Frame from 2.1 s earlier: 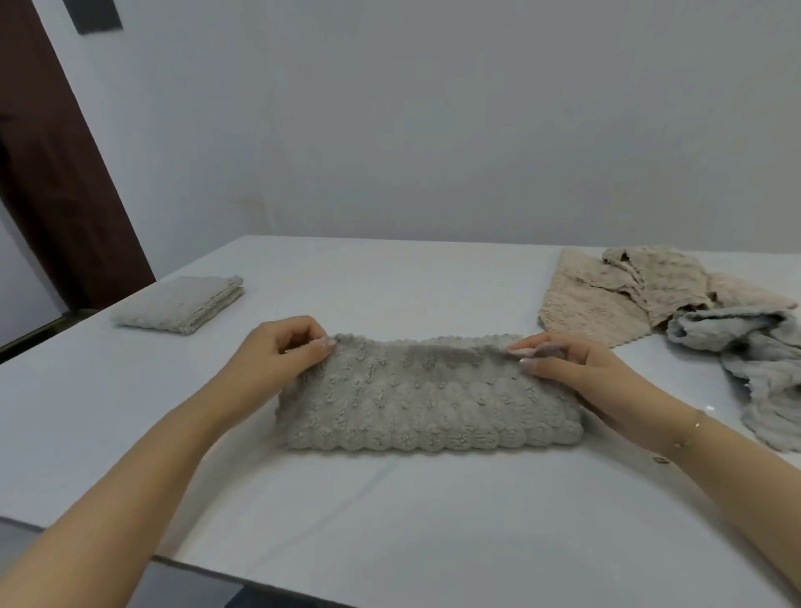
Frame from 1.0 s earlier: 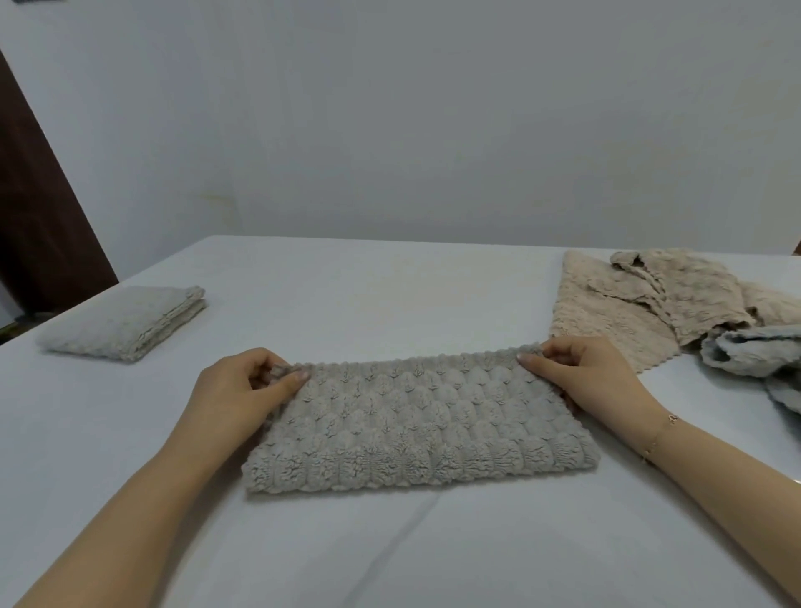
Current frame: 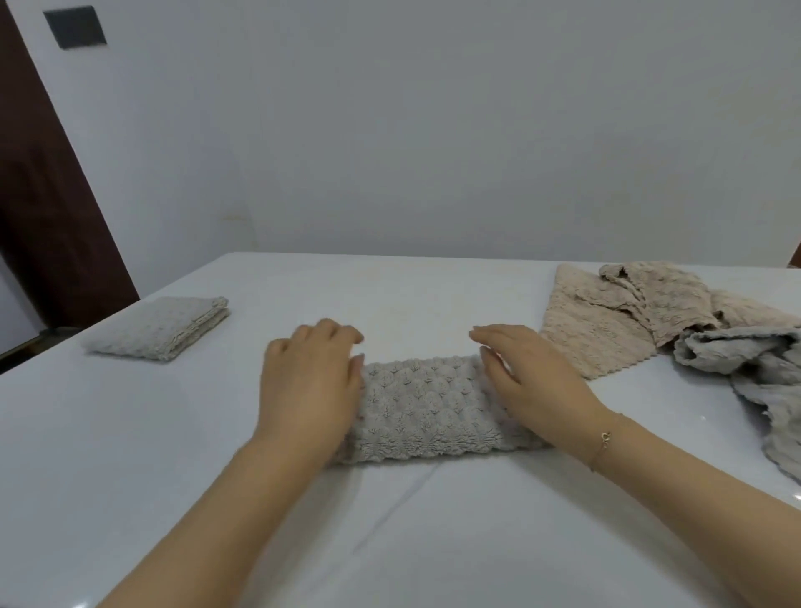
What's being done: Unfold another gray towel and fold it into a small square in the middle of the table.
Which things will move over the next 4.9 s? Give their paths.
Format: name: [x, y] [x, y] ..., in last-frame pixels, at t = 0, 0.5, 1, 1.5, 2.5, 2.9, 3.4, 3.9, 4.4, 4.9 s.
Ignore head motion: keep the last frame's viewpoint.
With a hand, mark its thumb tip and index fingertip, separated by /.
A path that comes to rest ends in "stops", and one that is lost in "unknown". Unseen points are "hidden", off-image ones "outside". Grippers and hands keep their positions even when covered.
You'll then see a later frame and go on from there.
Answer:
gray textured towel: [419, 407] [409, 408] [424, 410] [413, 412] [427, 418] [461, 430] [458, 424] [404, 402] [400, 396] [398, 397]
left hand: [358, 344]/[358, 326] [363, 403]/[359, 358] [331, 395]/[330, 360] [571, 434]/[544, 425] [456, 392]/[490, 387] [507, 415]/[480, 385] [424, 382]/[421, 382] [350, 357]/[346, 369] [322, 352]/[333, 363] [333, 375]/[328, 363]
right hand: [484, 346]/[469, 324] [458, 396]/[455, 354] [526, 400]/[521, 363] [577, 401]/[557, 373] [556, 432]/[540, 410] [563, 426]/[550, 412] [528, 407]/[508, 383] [417, 355]/[421, 362] [411, 352]/[419, 359] [404, 347]/[418, 364]

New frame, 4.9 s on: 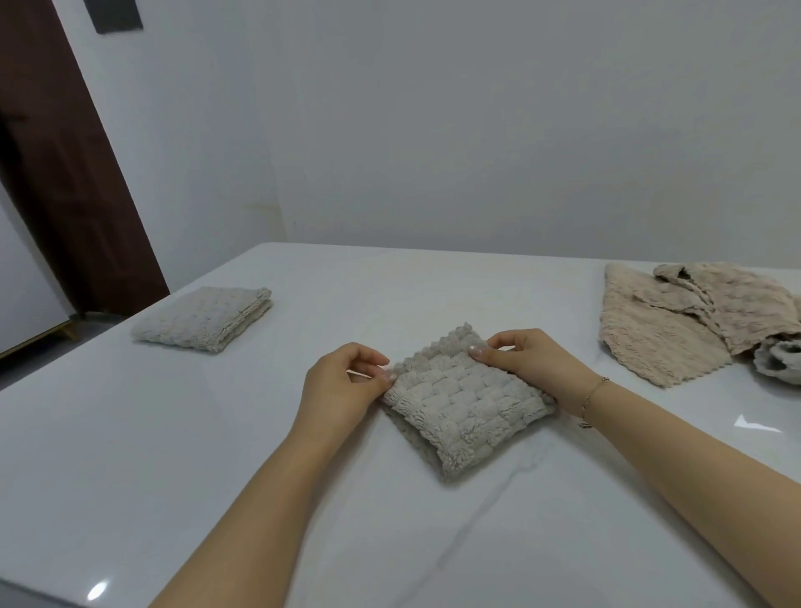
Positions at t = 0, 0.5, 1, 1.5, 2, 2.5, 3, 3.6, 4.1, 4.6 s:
gray textured towel: [464, 400] [472, 405] [474, 405] [476, 407] [463, 397] [478, 397] [454, 374] [441, 359] [392, 297] [376, 265]
left hand: [392, 374]/[387, 362] [477, 380]/[470, 345] [477, 379]/[472, 342] [485, 386]/[476, 345] [504, 385]/[487, 343] [548, 388]/[519, 337] [444, 439]/[480, 399] [392, 393]/[404, 373] [356, 314]/[364, 301] [346, 274]/[355, 267]
right hand: [467, 347]/[478, 365] [487, 328]/[478, 349] [530, 401]/[510, 359] [525, 392]/[532, 376] [528, 389]/[532, 381] [545, 373]/[542, 368] [543, 390]/[535, 375] [483, 400]/[458, 369] [421, 318]/[409, 306] [400, 280]/[390, 272]

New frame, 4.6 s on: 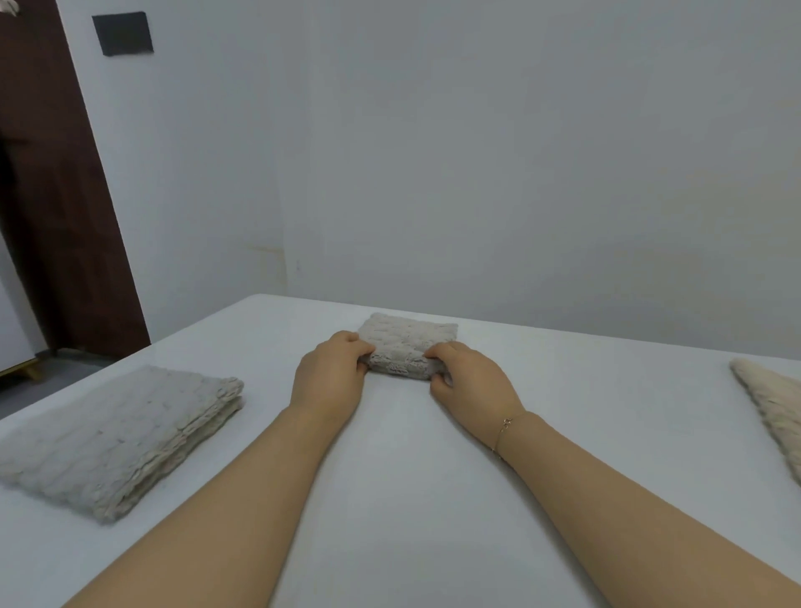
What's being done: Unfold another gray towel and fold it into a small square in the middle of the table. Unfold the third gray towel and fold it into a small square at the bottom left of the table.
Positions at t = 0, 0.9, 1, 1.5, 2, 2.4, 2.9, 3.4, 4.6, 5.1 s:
left hand: [361, 356]/[373, 344] [385, 367]/[372, 312] [394, 384]/[379, 325] [585, 604]/[555, 464] outside outside outside outside [521, 486]/[526, 501] [572, 571]/outside
right hand: [440, 372]/[425, 355] [430, 369]/[451, 315] [446, 382]/[464, 327] [698, 602]/[667, 505] outside outside outside unknown

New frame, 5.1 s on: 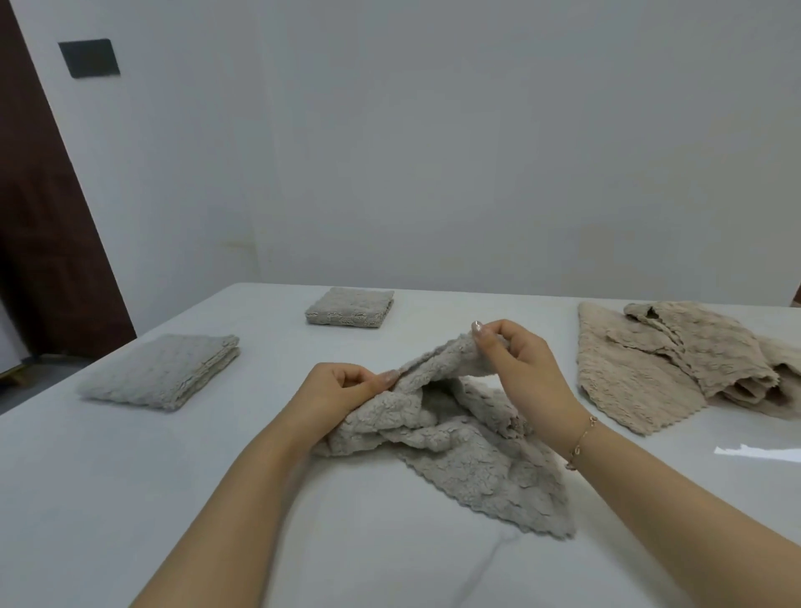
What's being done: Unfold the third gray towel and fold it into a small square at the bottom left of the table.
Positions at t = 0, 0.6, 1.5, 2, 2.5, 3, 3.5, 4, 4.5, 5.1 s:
gray textured towel: [444, 426] [452, 377] [475, 307] [463, 431] [444, 464] [443, 500] [441, 488] [459, 521] [472, 526] [501, 574]
left hand: [397, 372]/[395, 397] [366, 311]/[372, 306] [320, 95]/[313, 97] [338, 236]/[327, 251] [346, 363]/[350, 370] [415, 407]/[406, 376] [356, 404]/[345, 381] [359, 604]/[358, 593] outside [350, 579]/[342, 595]
right hand: [475, 327]/[472, 353] [532, 275]/[517, 266] [698, 111]/[666, 134] [586, 227]/[576, 256] [524, 356]/[533, 370] [453, 404]/[454, 371] [479, 405]/[499, 369] [592, 606]/[550, 545] outside/[588, 597] outside/[643, 604]

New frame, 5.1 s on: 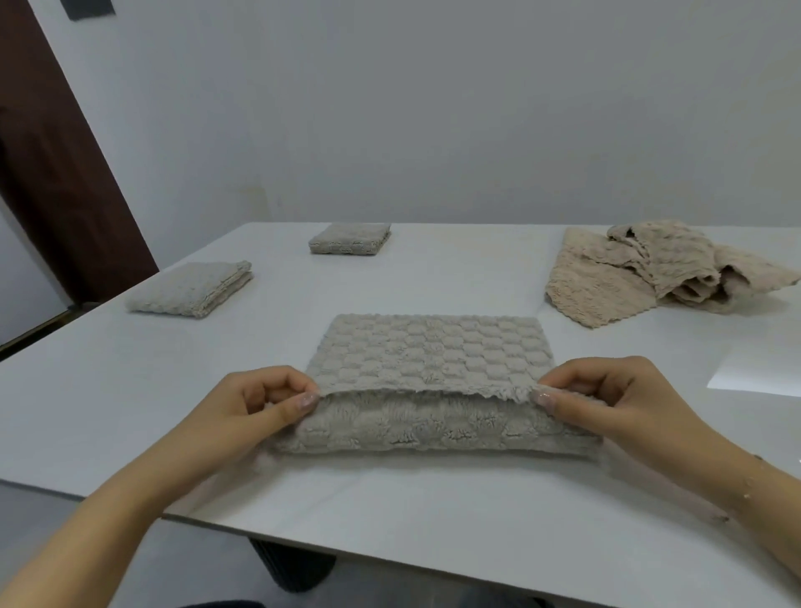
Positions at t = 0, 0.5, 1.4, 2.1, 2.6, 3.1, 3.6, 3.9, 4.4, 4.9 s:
gray textured towel: [432, 386] [434, 350] [435, 357] [438, 365] [438, 364] [440, 356] [430, 356] [428, 359] [447, 357] [427, 355]
left hand: [327, 390]/[325, 407] [375, 289]/[362, 315] [363, 308]/[359, 306] [357, 334]/[359, 316] [360, 314]/[331, 323] [405, 300]/[410, 294] [398, 338]/[395, 304] [365, 342]/[361, 308] [376, 329]/[359, 297] [566, 391]/[545, 379]
right hand: [538, 399]/[533, 406] [501, 306]/[504, 321] [502, 316]/[504, 325] [507, 318]/[514, 328] [506, 312]/[510, 318] [470, 298]/[465, 280] [448, 349]/[458, 309] [489, 350]/[495, 308] [527, 332]/[524, 303] [564, 337]/[552, 318]

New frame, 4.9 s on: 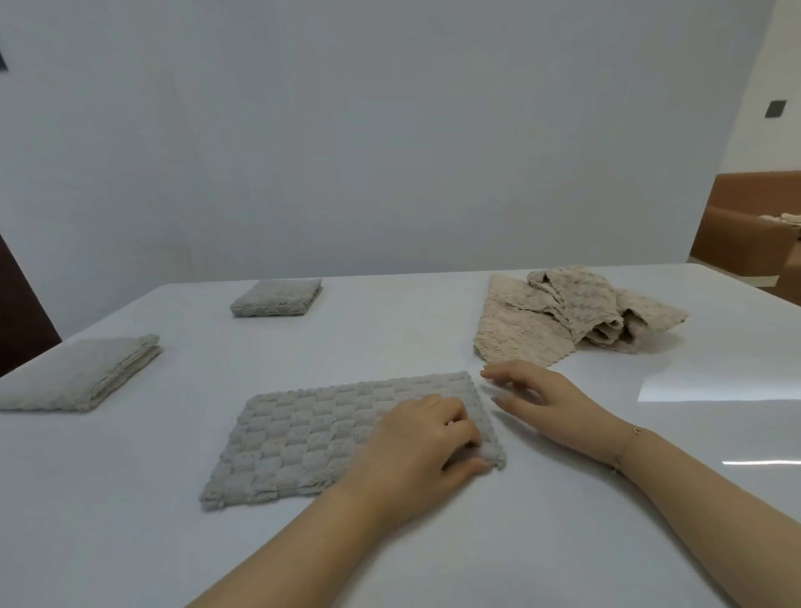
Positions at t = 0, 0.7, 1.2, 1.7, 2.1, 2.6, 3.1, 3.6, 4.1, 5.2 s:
gray textured towel: [350, 436] [362, 433] [390, 423] [417, 431] [373, 410] [357, 410] [358, 414] [362, 414] [364, 414] [362, 422]
left hand: [495, 462]/[475, 448] [443, 441]/[435, 445] [393, 399]/[392, 380] [385, 395]/[382, 369] [333, 382]/[321, 369] [287, 384]/[285, 380] [282, 402]/[284, 398] [352, 372]/[359, 363] [355, 401]/[349, 366] [355, 400]/[345, 368]
right hand: [492, 397]/[479, 376] [495, 437]/[467, 387] [481, 411]/[478, 408] [470, 390]/[462, 389] [410, 373]/[400, 369] [365, 375]/[365, 379] [356, 380]/[363, 382] [359, 380]/[366, 384] [388, 386]/[376, 358] [416, 380]/[402, 361]

